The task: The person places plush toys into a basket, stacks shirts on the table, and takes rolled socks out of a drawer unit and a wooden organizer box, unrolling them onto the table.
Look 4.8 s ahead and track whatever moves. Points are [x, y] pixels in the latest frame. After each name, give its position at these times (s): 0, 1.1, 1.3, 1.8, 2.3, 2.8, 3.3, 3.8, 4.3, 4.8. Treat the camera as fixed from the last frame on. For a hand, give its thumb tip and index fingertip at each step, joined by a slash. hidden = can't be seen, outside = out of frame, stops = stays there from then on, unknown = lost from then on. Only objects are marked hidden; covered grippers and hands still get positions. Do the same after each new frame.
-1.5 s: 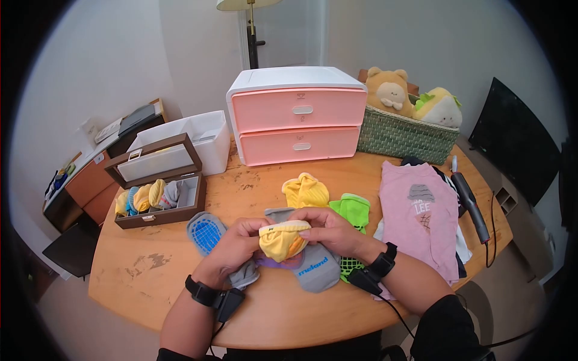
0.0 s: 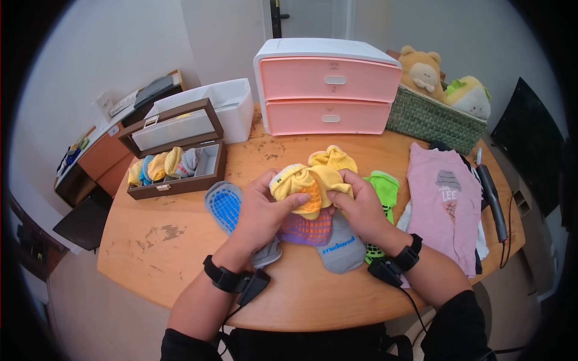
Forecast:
yellow sock with orange grips: [307, 188] [270, 180] stops
left hand: [307, 196]/[300, 177] [248, 172]/[239, 165] [191, 165]/[184, 148] unknown
right hand: [325, 195]/[321, 179] [334, 183]/[316, 202] [332, 185]/[316, 203] [329, 188]/[314, 204] [328, 191]/[315, 206] [327, 194]/[315, 208] [327, 195]/[315, 207] stops

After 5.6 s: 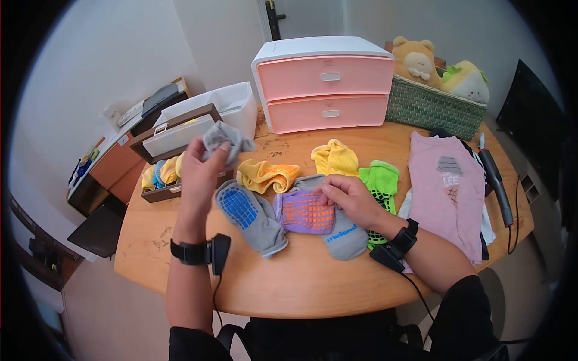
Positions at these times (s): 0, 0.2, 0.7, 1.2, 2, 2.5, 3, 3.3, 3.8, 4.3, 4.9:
gray sock with red grips: [226, 142] [299, 178] [312, 188] [307, 193] [309, 194] [315, 188] [319, 197] [308, 207] [274, 211] [290, 216] [290, 216]
pale yellow sock with white cuff: [181, 164] [181, 164] [181, 164] [181, 164] [181, 164] [181, 164] [181, 164] [181, 164] [181, 164] [187, 160] [206, 138]
left hand: [226, 145]/[223, 138] [294, 180]/[292, 166] [294, 182]/[308, 180] [303, 194]/[300, 191] [295, 191]/[286, 192] [298, 218]/[312, 175] [308, 205]/[305, 183] [298, 196]/[296, 186] [262, 178]/[253, 159] [188, 166]/[183, 158] [199, 139]/[190, 135]
right hand: [323, 187]/[315, 194] [323, 186]/[315, 179] [318, 193]/[315, 189] [318, 200]/[315, 191] [319, 198]/[315, 185] [325, 192]/[318, 175] [315, 209]/[311, 190] [312, 213]/[310, 197] [316, 200]/[316, 192] stops

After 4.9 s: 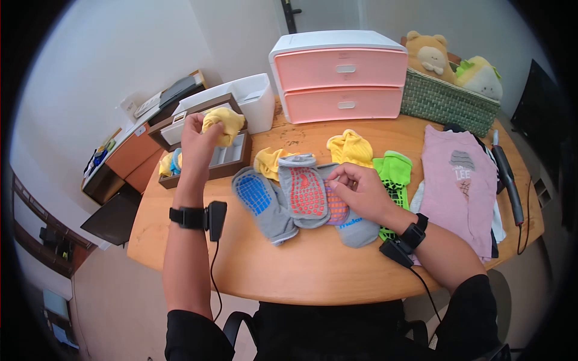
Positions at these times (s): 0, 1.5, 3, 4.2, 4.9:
pale yellow sock with white cuff: [224, 125] [329, 184] [321, 184] [316, 180] [331, 175]
left hand: [218, 126]/[208, 122] [327, 193]/[326, 166] [323, 189]/[326, 170] [305, 175]/[308, 159] [323, 182]/[316, 151]
right hand: [331, 184]/[331, 181] [337, 176]/[341, 170] [332, 185]/[339, 179] [323, 196]/[331, 183] [351, 181]/[351, 173]

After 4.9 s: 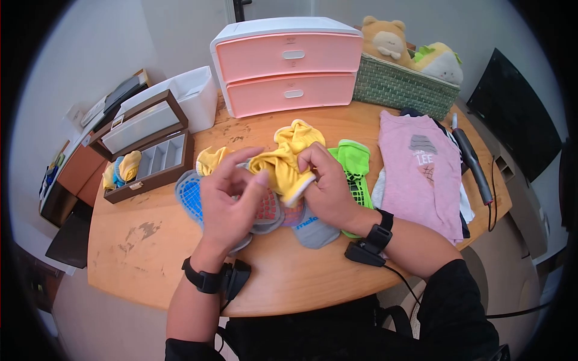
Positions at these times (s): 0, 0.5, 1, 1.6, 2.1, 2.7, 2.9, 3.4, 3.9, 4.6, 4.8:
pale yellow sock with white cuff: [282, 173] [271, 181] [272, 187] [270, 203] [271, 201] [273, 205] [273, 205] [269, 207] [279, 203] [287, 214] [287, 214]
bright yellow ribbed sock: [130, 165] [130, 165] [130, 165] [130, 165] [130, 165] [130, 165] [130, 165] [130, 165] [133, 160] [289, 151] [291, 161]
left hand: [272, 183]/[262, 147] [271, 186]/[268, 154] [271, 175]/[265, 171] [270, 193]/[271, 181] [264, 192]/[267, 179] [275, 204]/[277, 183] [275, 208]/[278, 181] [164, 152]/[151, 144] [134, 169]/[126, 152] [269, 164]/[256, 127] [278, 176]/[270, 149]
right hand: [305, 177]/[304, 169] [295, 173]/[299, 164] [322, 148]/[295, 137] [286, 191]/[275, 155] [292, 188]/[275, 173] [290, 184]/[287, 164] [293, 173]/[293, 152] [293, 171]/[297, 146] [296, 171]/[297, 149] [291, 177]/[300, 146] [289, 172]/[298, 144]

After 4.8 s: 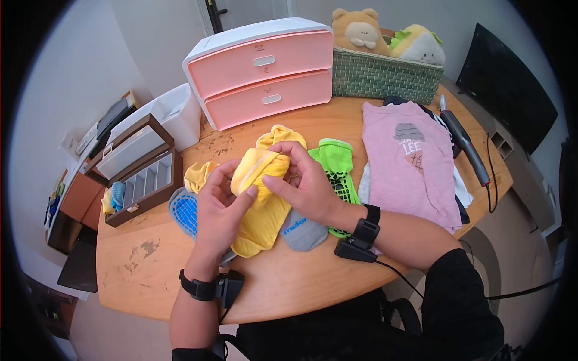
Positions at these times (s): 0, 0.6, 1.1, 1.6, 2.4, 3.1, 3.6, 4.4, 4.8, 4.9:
bright yellow ribbed sock: [259, 171] [256, 185] [256, 184] [258, 174] [252, 181] [256, 187] [256, 192] [253, 188] [262, 185] [262, 186]
left hand: [255, 187]/[245, 160] [237, 184]/[237, 171] [231, 188]/[247, 178] [242, 188]/[254, 181] [240, 184]/[242, 187] [253, 195]/[248, 164] [258, 199]/[242, 187] [251, 191]/[235, 189] [253, 210]/[254, 177] [261, 206]/[255, 177]
right hand: [265, 181]/[272, 152] [264, 196]/[265, 162] [274, 194]/[261, 159] [264, 193]/[262, 153] [267, 190]/[258, 160] [268, 185]/[259, 162] [267, 189]/[259, 174] [264, 193]/[268, 172] [264, 188]/[275, 156] [263, 193]/[271, 159]

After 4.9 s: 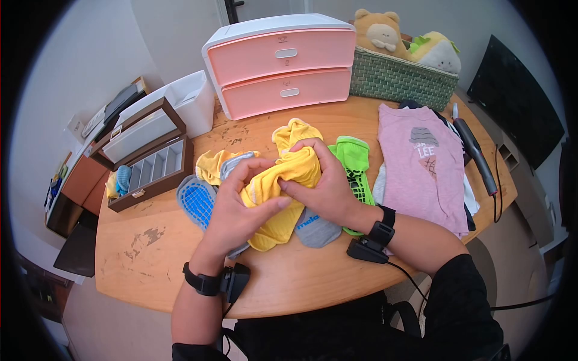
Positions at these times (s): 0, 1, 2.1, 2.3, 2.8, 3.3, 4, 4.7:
bright yellow ribbed sock: [283, 178] [255, 187] [246, 201] stops
blue sock: [123, 179] [123, 179] [123, 174] [124, 173] [110, 169] [169, 216] [257, 174] [269, 181]
small rolled yellow sock: [112, 184] [112, 184] hidden hidden [98, 174] [156, 203] [149, 209] [149, 209]
left hand: [281, 198]/[276, 168] [215, 156]/[203, 145] [126, 176]/[114, 178] [127, 177]/[116, 179] [111, 171]/[102, 177] [165, 220]/[155, 213] [255, 178]/[248, 153] [274, 191]/[266, 159]
right hand: [282, 186]/[292, 151] [285, 194]/[286, 172] [292, 175]/[291, 168] [292, 176]/[291, 172] unknown

